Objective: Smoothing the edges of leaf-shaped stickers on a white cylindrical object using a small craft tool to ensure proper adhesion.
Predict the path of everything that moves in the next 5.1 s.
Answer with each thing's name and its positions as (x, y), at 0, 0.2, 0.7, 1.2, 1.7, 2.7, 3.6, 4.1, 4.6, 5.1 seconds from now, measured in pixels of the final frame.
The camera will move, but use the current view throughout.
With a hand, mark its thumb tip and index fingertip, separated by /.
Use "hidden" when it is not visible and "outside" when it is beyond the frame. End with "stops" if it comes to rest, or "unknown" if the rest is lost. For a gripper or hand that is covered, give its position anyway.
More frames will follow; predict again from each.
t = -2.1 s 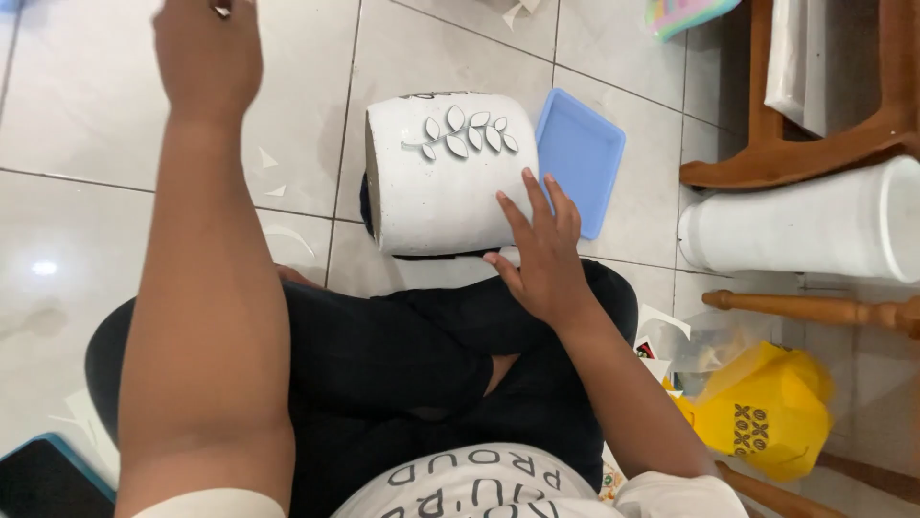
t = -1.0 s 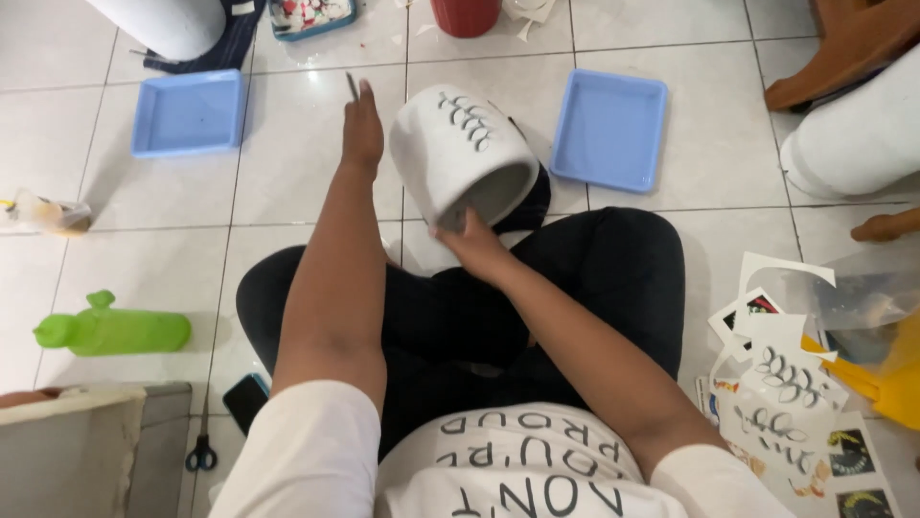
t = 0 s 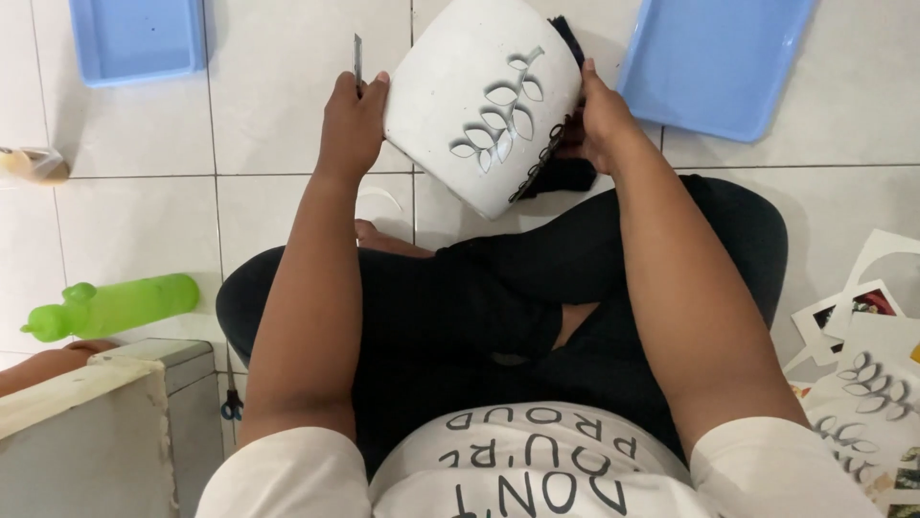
white cylindrical pot with leaf sticker: (482, 104) (475, 102) (519, 91) (516, 99) (521, 87) (513, 77) (519, 69) (505, 79) (511, 86) (511, 88)
small metal craft knife: (358, 65) (344, 67) (395, 80) (403, 97) (408, 92) hidden (384, 37) (439, 124) (455, 133) (456, 134)
left hand: (381, 76)/(363, 106) (362, 65)/(369, 90) (398, 81)/(427, 102) (403, 101)/(410, 138) (404, 99)/(401, 132) (393, 86)/(385, 100) (380, 59)/(390, 64) (417, 155)/(426, 126) (427, 169)/(443, 128) (437, 165)/(442, 128)
right hand: (589, 58)/(566, 85) (577, 47)/(544, 67) (646, 10)/(599, 41) (619, 2)/(586, 34) (609, 9)/outside (598, 52)/(606, 22) (560, 70)/(606, 1) (531, 91)/(586, 3) (521, 114)/(591, 6) (516, 116)/(589, 8)

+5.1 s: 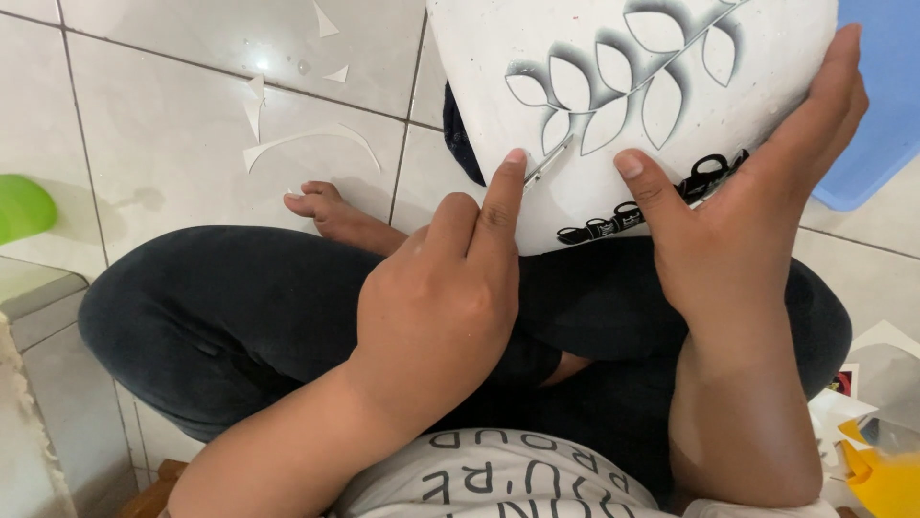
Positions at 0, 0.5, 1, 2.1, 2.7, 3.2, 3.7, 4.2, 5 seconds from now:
small metal craft knife: (535, 174) (539, 176) (534, 184) (521, 194) (529, 203) (521, 195) (392, 122) (521, 230) (532, 161)
left hand: (489, 211)/(515, 157) (467, 223)/(517, 159) (455, 231)/(511, 165) (447, 238)/(500, 184) (448, 241)/(507, 189) (455, 223)/(498, 183) (403, 165)/(424, 177) (493, 233)/(480, 233) (488, 197)/(515, 147)
right hand: (620, 143)/(850, 38) (622, 142)/(851, 40) (626, 142)/(852, 39) (631, 143)/(852, 39) (629, 145)/(852, 39) (626, 144)/(852, 35) (658, 161)/(854, 54) (641, 158)/(848, 60) (627, 160)/(826, 64)

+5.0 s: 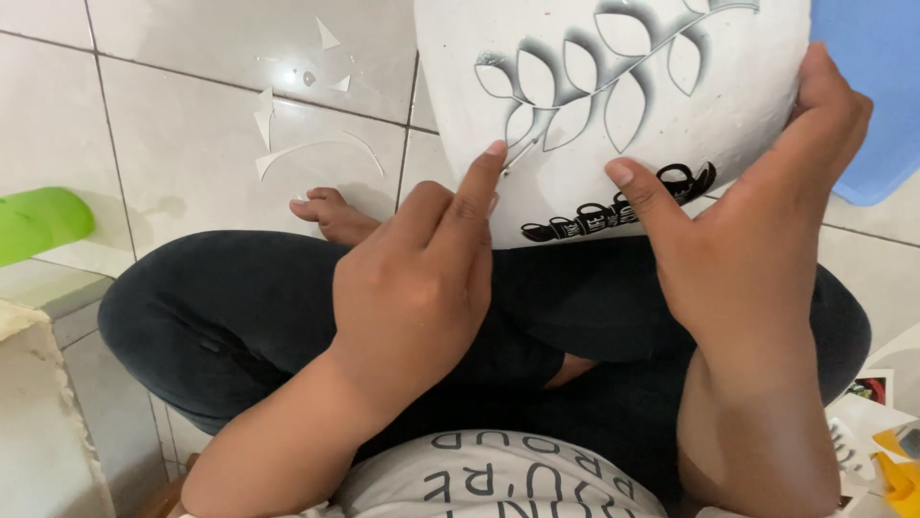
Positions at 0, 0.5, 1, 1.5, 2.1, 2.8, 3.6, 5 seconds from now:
white cylindrical pot with leaf sticker: (614, 96) (615, 97) (617, 96) (621, 92) (601, 101) (616, 92) (621, 94) (565, 94)
small metal craft knife: (510, 164) (511, 159) (514, 160) (506, 167) (479, 177) (545, 239) (586, 263) (573, 193)
left hand: (469, 200)/(492, 150) (461, 196)/(492, 146) (462, 192)/(493, 146) (457, 197)/(486, 156) (469, 204)/(470, 246) (539, 250)/(541, 285) (566, 286)/(585, 288) (498, 203)/(560, 175)
right hand: (613, 160)/(809, 56) (618, 159)/(807, 57) (617, 156)/(807, 57) (625, 154)/(810, 53) (724, 117)/outside (914, 21)/(799, 10) (839, 95)/outside (629, 166)/(828, 11)

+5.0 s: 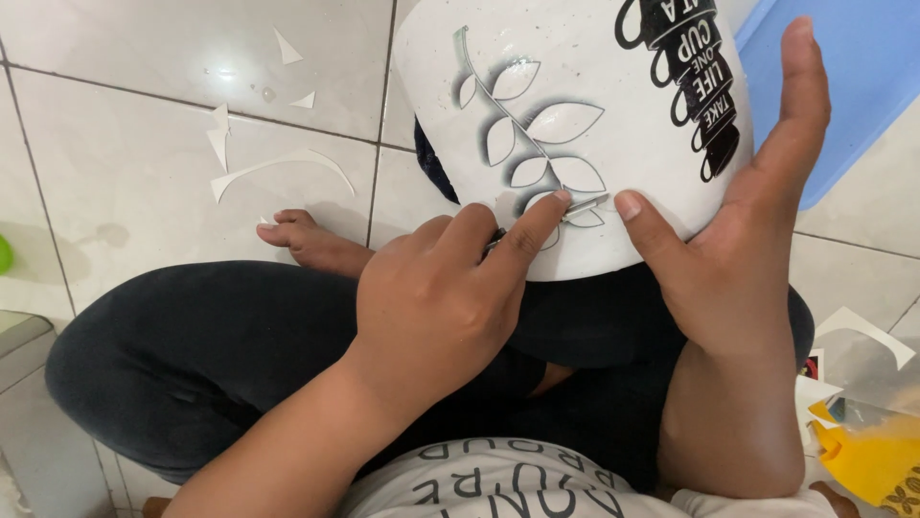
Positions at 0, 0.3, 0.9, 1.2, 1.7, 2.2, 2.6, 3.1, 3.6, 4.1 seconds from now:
white cylindrical pot with leaf sticker: (572, 118) (571, 118) (564, 115) (564, 116) (564, 116) (563, 114) (564, 112) (562, 114) (559, 120) (543, 156)
small metal craft knife: (572, 211) (574, 212) (561, 215) (556, 217) (550, 217) (554, 218) (558, 219) (573, 222) (548, 205) (546, 204)
left hand: (496, 224)/(558, 195) (492, 230)/(556, 197) (501, 225)/(540, 199) (493, 224)/(536, 202) (496, 225)/(530, 202) (500, 231)/(536, 204) (495, 232)/(541, 202) (501, 239)/(552, 203) (495, 222)/(526, 192) (563, 258)/(517, 235)
right hand: (621, 183)/(803, 41) (622, 184)/(799, 41) (625, 184)/(790, 42) (626, 185)/(793, 42) (627, 182)/(792, 42) (626, 181)/(788, 41) (623, 178)/(786, 40) (641, 180)/(781, 45) (608, 180)/(788, 36) (758, 143)/(839, 46)

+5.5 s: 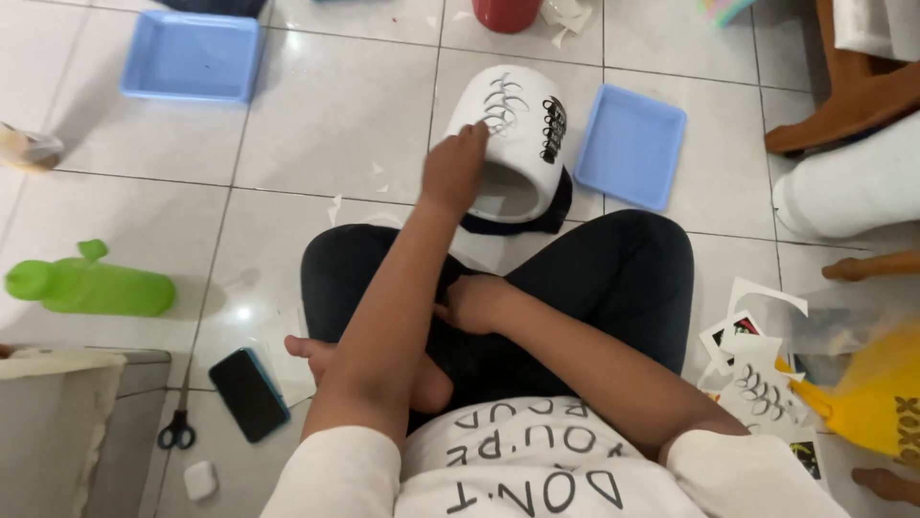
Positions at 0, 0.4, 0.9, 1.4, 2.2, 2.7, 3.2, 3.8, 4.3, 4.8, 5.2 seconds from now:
small metal craft knife: (487, 131) (464, 131) (464, 126) (501, 139) (507, 152) (508, 151) (507, 152) (500, 155) (495, 155) (505, 158) (506, 156)
left hand: (465, 169)/(480, 144) (442, 168)/(446, 151) (430, 163)/(443, 146) (484, 160)/(485, 138) (476, 175)/(499, 148) (474, 176)/(499, 146) (472, 177)/(496, 151) (467, 178)/(489, 152) (461, 176)/(483, 152) (471, 179)/(494, 155) (472, 177)/(495, 154)
right hand: (436, 311)/(457, 320) (549, 149)/(539, 151) (561, 108)/(573, 85) (529, 147)/(571, 75) (524, 150)/(567, 74) (524, 151)/(563, 74) (525, 152)/(562, 75) (525, 152)/(559, 74) (523, 149)/(555, 68) (521, 143)/(552, 68) (523, 146)/(555, 75)

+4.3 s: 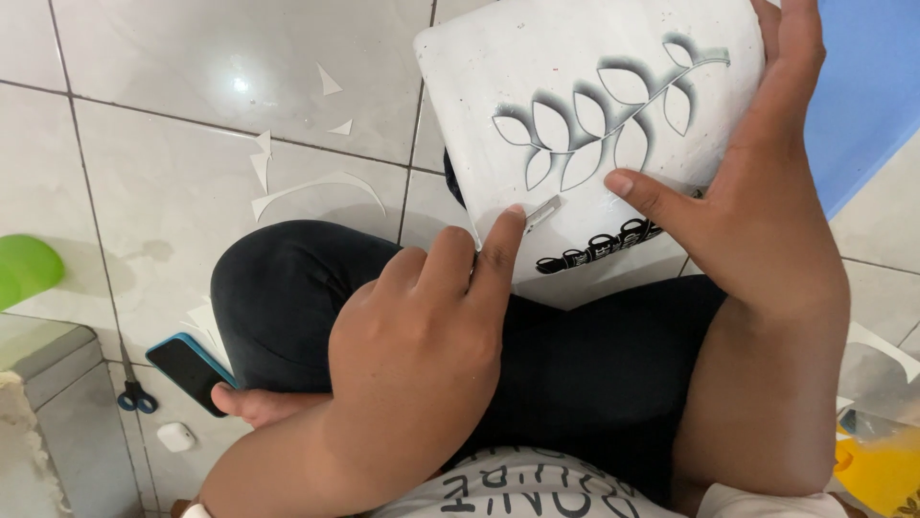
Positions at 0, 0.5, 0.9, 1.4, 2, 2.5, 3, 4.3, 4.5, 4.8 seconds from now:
small metal craft knife: (530, 222) (552, 230) (554, 228) (567, 202) (563, 193) (562, 198) (554, 209) (555, 220) (507, 196) (484, 183)
left hand: (449, 264)/(506, 210) (471, 269)/(530, 217) (472, 266)/(531, 216) (482, 252)/(547, 193) (477, 251)/(545, 181) (480, 253)/(541, 183) (475, 259)/(532, 194) (474, 267)/(533, 206) (460, 235)/(483, 198) (451, 226)/(451, 234)
right hand: (601, 167)/outside (599, 165)/outside (603, 164)/outside (613, 184)/(756, 24) (611, 185)/(755, 31) (611, 184)/(755, 30) (614, 185)/(756, 31) (616, 181)/(750, 33) (605, 170)/(747, 30) (618, 157)/(748, 31)

